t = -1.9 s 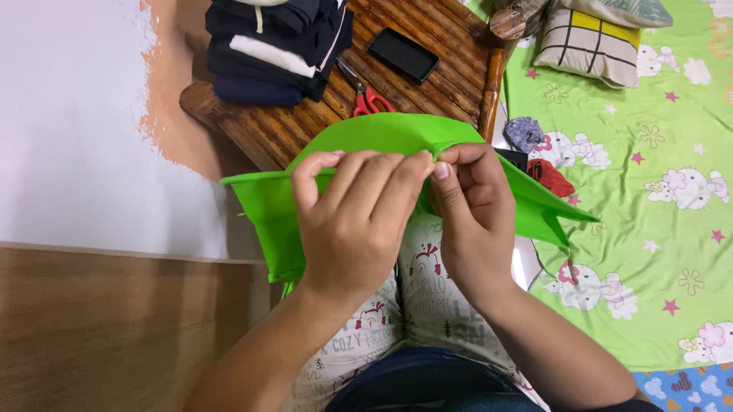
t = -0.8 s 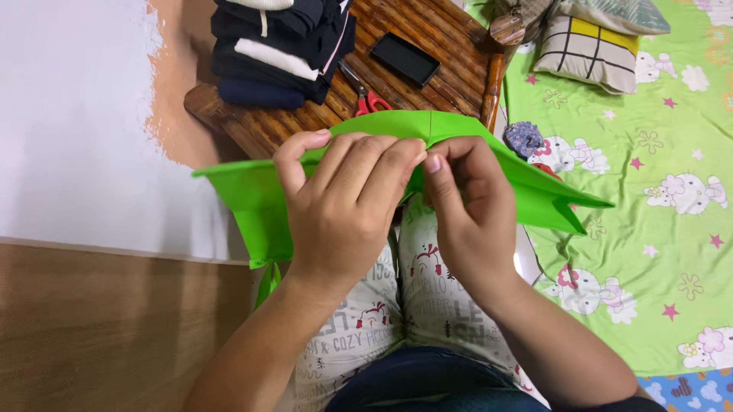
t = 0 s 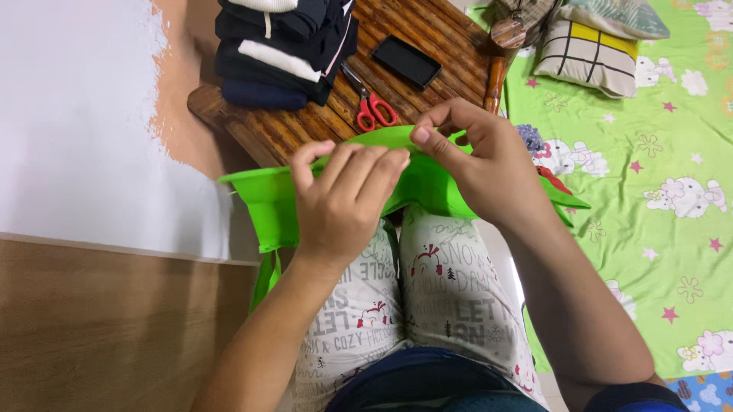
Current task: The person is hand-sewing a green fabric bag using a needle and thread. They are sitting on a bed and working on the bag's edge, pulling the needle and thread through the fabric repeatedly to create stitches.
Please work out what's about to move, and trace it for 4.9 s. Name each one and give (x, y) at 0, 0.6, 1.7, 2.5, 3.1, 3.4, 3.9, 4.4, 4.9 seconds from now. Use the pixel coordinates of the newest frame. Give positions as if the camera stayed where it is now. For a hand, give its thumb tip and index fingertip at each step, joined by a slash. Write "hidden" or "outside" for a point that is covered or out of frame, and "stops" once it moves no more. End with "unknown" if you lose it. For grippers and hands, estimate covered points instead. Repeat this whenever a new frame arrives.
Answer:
green fabric bag: (417, 179) (399, 167) (406, 165) (404, 170) (405, 173) (404, 171) (405, 171) (406, 171) (411, 204)
sewing needle with thread: (411, 138) (468, 93) hidden (413, 176) (406, 179) (407, 179) (408, 181) (409, 182) (415, 187)
left hand: (403, 162)/(397, 154) (395, 210)/(404, 200) (373, 220)/(387, 215) (382, 192)/(385, 182) (385, 191)/(390, 179) (385, 191)/(390, 179) (385, 194)/(391, 181) (386, 193)/(393, 180) (408, 188)/(404, 184)
right hand: (417, 136)/(420, 138) (469, 103)/(465, 111) (670, 66)/(682, 97) (428, 172)/(428, 171) (422, 173)/(421, 171) (420, 175)/(419, 173) stops

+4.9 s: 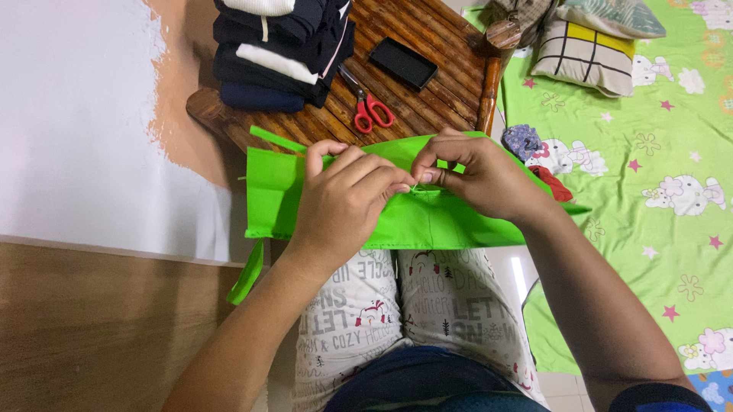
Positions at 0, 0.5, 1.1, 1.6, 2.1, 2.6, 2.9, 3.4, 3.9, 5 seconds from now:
left hand: (406, 188)/(402, 184) (418, 184)/(406, 175) (421, 185)/(401, 175) (420, 185)/(402, 177) (422, 180)/(405, 173) (420, 182)/(403, 174) (420, 183)/(405, 173) (417, 176)/(401, 168) (418, 181)/(400, 174) (406, 178)/(388, 171)
right hand: (419, 180)/(420, 177) (423, 178)/(428, 177) (425, 177)/(427, 176) (432, 174)/(430, 170) (432, 168)/(434, 171) (431, 176)/(432, 175) (436, 166)/(431, 164) (441, 152)/(433, 166) (449, 159)/(431, 173) (434, 159)/(422, 172)

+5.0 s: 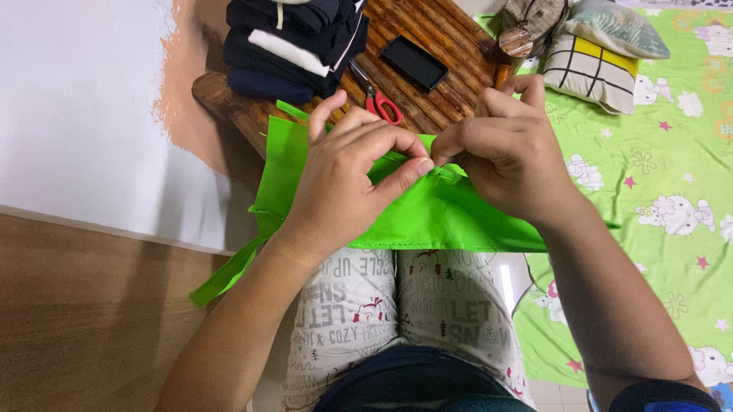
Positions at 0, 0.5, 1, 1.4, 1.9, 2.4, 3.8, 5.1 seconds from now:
green fabric bag: (424, 200) (423, 193) (411, 184) (413, 180) (416, 179) (416, 181) (417, 166) (399, 149)
sewing needle with thread: hidden hidden hidden hidden hidden hidden (471, 111) (489, 187)
left hand: (430, 167)/(412, 159) (421, 156)/(407, 150) (409, 141)/(399, 134) (415, 137)/(408, 132) (412, 132)/(405, 131) (418, 140)/(412, 135) (406, 122)/(396, 126) (381, 134)/(374, 138)
right hand: (455, 152)/(444, 163) (440, 151)/(437, 150) (428, 147)/(428, 139) (429, 147)/(429, 139) (432, 142)/(435, 133) (430, 147)/(435, 143) (464, 121)/(471, 121) (503, 210)/(498, 210)

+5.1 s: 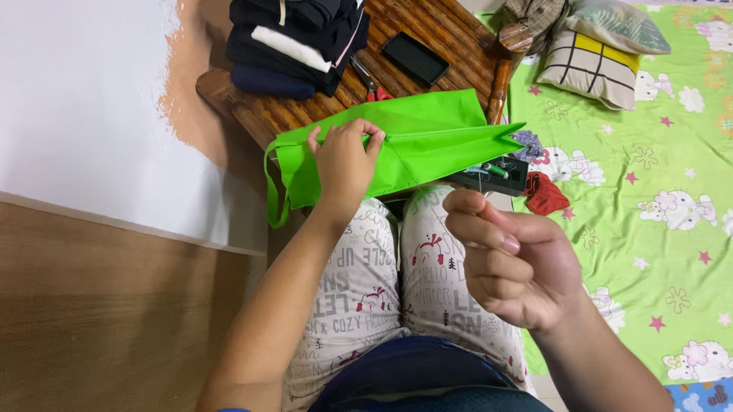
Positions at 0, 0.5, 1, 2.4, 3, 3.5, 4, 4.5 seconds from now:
green fabric bag: (399, 147) (400, 144) (412, 154) (418, 166) stops
sewing needle with thread: (480, 183) (475, 204) (428, 165) (425, 158) stops
left hand: (381, 132)/(374, 135) (385, 140)/(378, 141) (402, 140)/(393, 142) (417, 149)/(408, 151) (416, 148)/(407, 150) (418, 150)/(409, 152) stops
right hand: (494, 207)/(488, 206) (491, 227)/(485, 229) (437, 179)/(433, 177) (438, 169)/(437, 164) (440, 169)/(441, 163) (439, 168)/(442, 161) (441, 165)/(444, 158) (437, 170)/(438, 163)

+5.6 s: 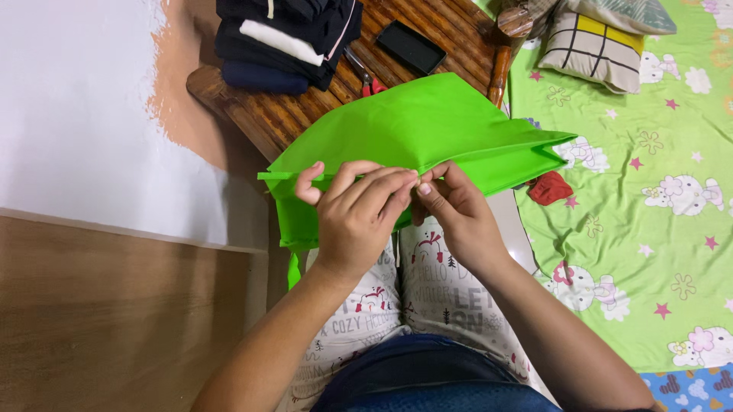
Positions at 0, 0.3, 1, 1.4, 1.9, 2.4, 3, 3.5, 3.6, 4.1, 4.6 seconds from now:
green fabric bag: (412, 149) (412, 151) (412, 159) (411, 155) (408, 133) (409, 111) (403, 145) (383, 146) (386, 143) (400, 135) (399, 135)
sewing needle with thread: (418, 177) (420, 179) (413, 178) (409, 178) hidden hidden (400, 116) (446, 69) (444, 64) hidden hidden
left hand: (410, 185)/(411, 179) (412, 184)/(412, 179) (410, 190)/(416, 186) (399, 169)/(399, 165) (393, 145)/(393, 142) (400, 125)/(400, 123) (390, 130)/(389, 126) (384, 167)/(388, 166) (385, 172)/(389, 166) (378, 193)/(388, 196) (386, 191)/(388, 190)
right hand: (423, 187)/(420, 188) (427, 186)/(422, 184) (428, 187)/(426, 184) (417, 182)/(411, 181) (410, 149)/(404, 155) (412, 120)/(410, 128) (405, 117)/(413, 112) (456, 73)/(450, 77) (454, 63)/(451, 68) (529, 38)/(544, 44) (537, 30)/(555, 40)

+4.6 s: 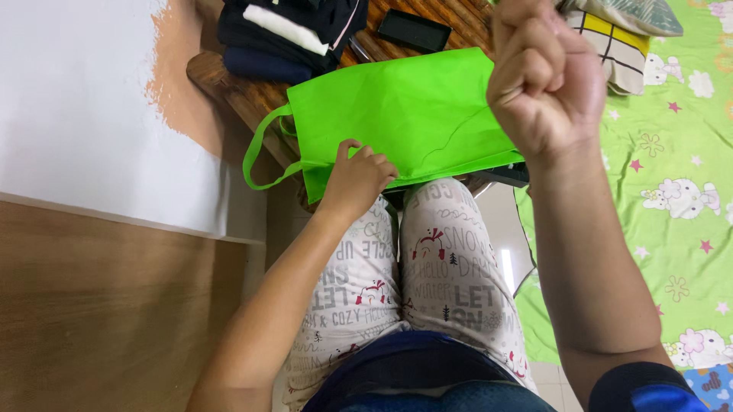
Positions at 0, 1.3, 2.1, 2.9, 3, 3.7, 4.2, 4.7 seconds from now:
left hand: (388, 179)/(391, 179) (388, 163)/(390, 155) (389, 163)/(391, 156) (397, 162)/(394, 156) (399, 161)/(394, 154) stops
right hand: (549, 8)/(567, 19) (419, 145)/(418, 141) (416, 147)/(414, 142) (417, 153)/(411, 150) stops

